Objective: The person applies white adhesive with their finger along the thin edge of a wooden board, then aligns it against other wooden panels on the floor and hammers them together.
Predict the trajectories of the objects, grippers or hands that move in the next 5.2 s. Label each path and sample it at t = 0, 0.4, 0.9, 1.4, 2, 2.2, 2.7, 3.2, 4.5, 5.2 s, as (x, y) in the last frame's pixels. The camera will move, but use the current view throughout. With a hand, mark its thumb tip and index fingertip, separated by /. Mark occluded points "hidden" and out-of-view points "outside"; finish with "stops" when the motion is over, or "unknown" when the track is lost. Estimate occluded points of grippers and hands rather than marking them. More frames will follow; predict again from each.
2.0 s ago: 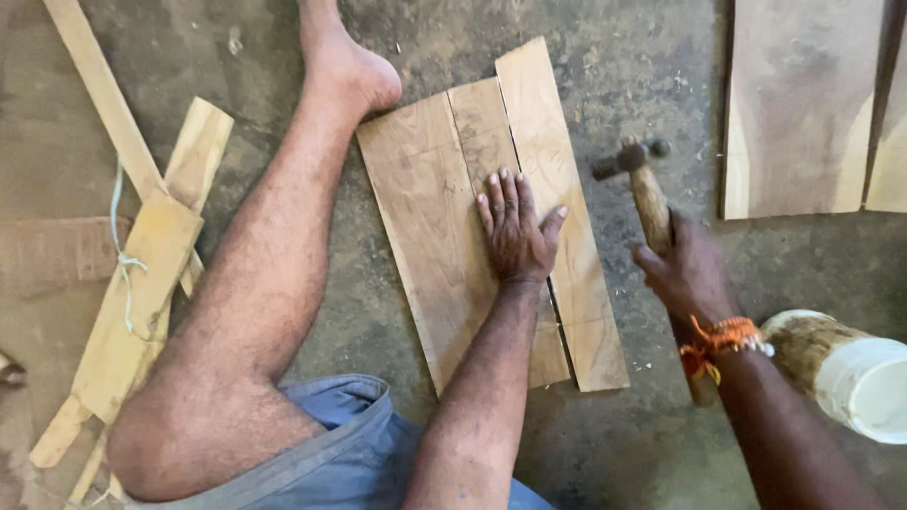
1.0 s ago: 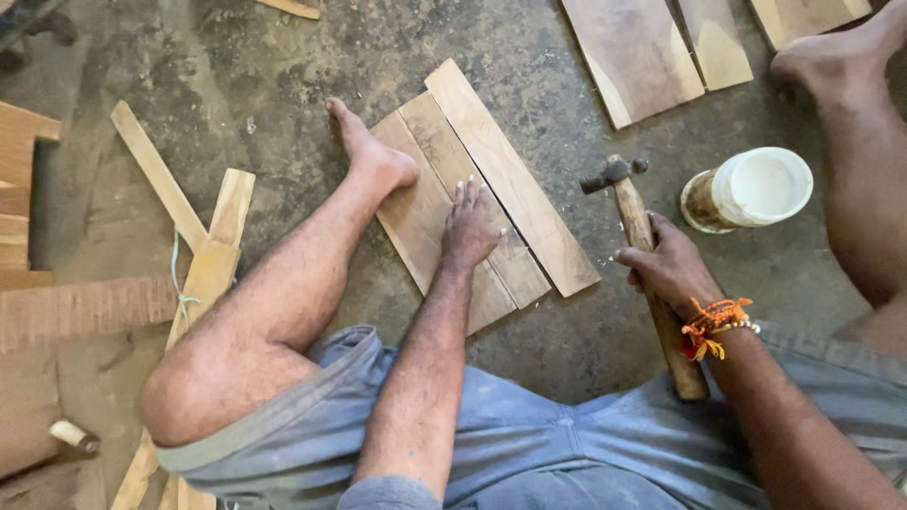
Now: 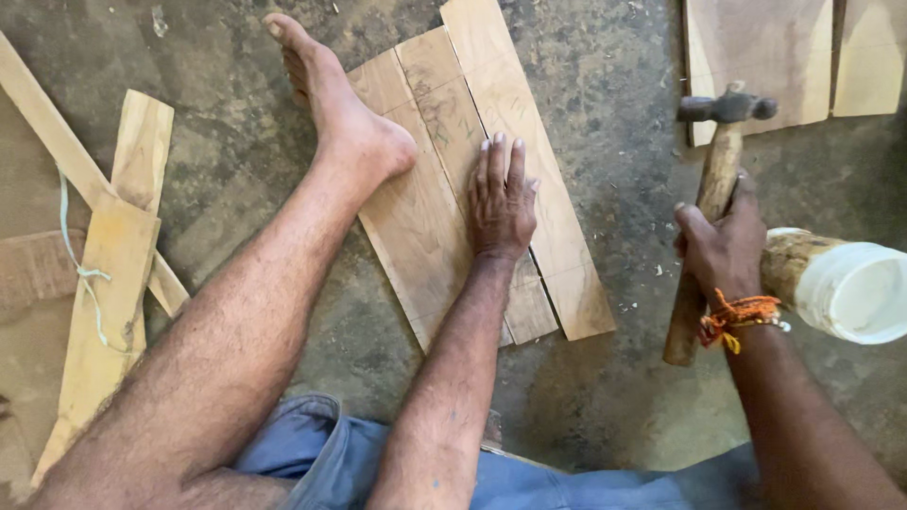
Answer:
wooden-handled hammer: (713, 198) (743, 166) (662, 261) (643, 230) (724, 7) (621, 90) hidden outside (600, 336) (644, 254)
left hand: (535, 177)/(518, 139) (536, 180)/(519, 140) (537, 179)/(523, 138) (526, 173)/(515, 131) (527, 170)/(517, 150) (523, 168)/(516, 149) (546, 197)/(487, 154) (547, 197)/(494, 151) (541, 201)/(498, 151) (528, 198)/(485, 151)
right hand: (664, 217)/(697, 185) (706, 190)/(733, 172) (660, 259)/(680, 219) (638, 252)/(652, 212) (665, 91)/(705, 48) (597, 140)/(619, 83) (677, 82)/outside (604, 43)/(650, 8) (632, 314)/(648, 285) (631, 215)/(653, 188)

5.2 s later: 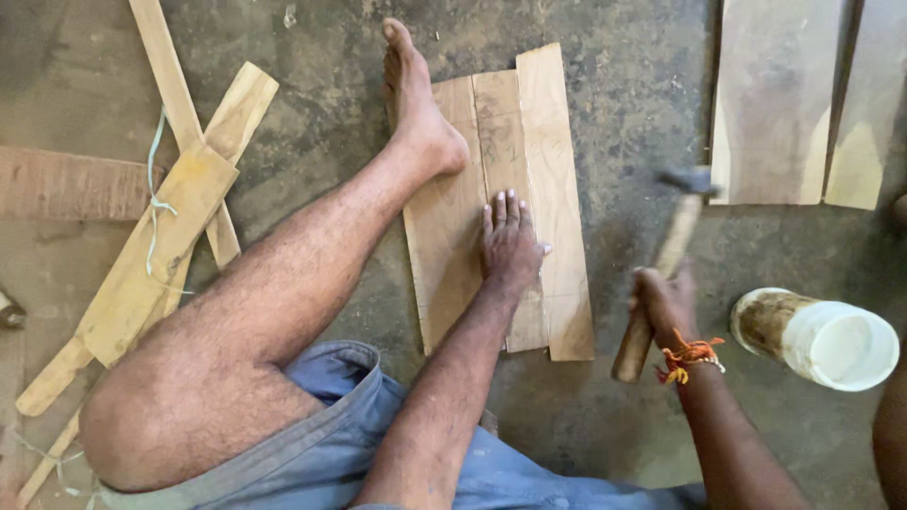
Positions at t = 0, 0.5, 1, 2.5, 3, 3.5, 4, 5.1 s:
wooden-handled hammer: (666, 262) (630, 258) (707, 320) stops
panel of joined wooden planks: (495, 210) (495, 210) (495, 210) (460, 160) (553, 204) (547, 178) (536, 176) (566, 258)
left hand: (549, 243)/(520, 197) (548, 243)/(519, 194) (525, 235)/(485, 197) (260, 5)/outside (324, 159)/(297, 108) (354, 193)/(313, 170) (343, 193)/(314, 169) (383, 299)/(333, 251)
right hand: (636, 272)/(655, 255) (622, 277)/(639, 244) (611, 326)/(659, 298) (749, 243)/(821, 199) outside outside (899, 351)/(884, 310) outside

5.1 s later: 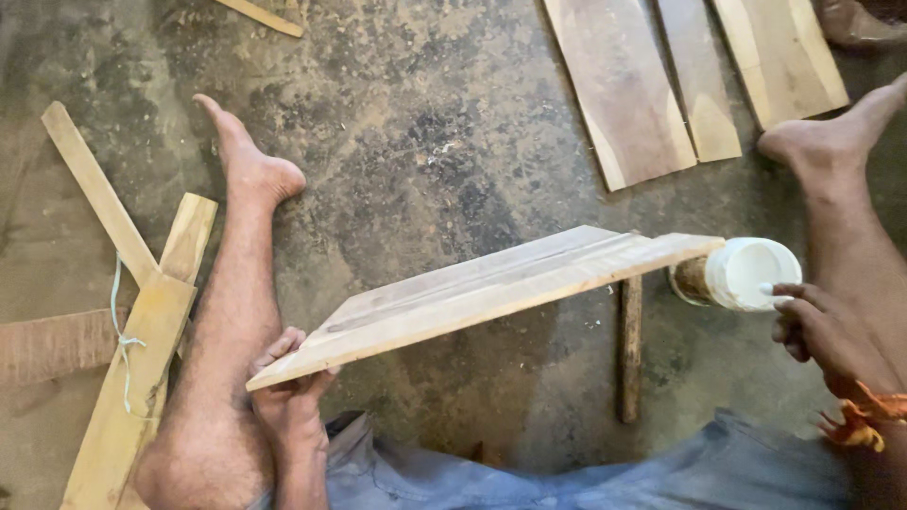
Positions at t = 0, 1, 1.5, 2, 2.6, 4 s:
panel of joined wooden planks: (482, 293) (457, 245) (498, 208) (495, 242) (566, 253) (580, 275)
left hand: (335, 365)/(287, 339) (280, 225)/(245, 176) (273, 139)/(198, 90) (316, 190)/(261, 163) (418, 345)/(408, 325) (472, 360)/(447, 344)
right hand: (785, 304)/(770, 295) (734, 255)/(728, 260) unknown

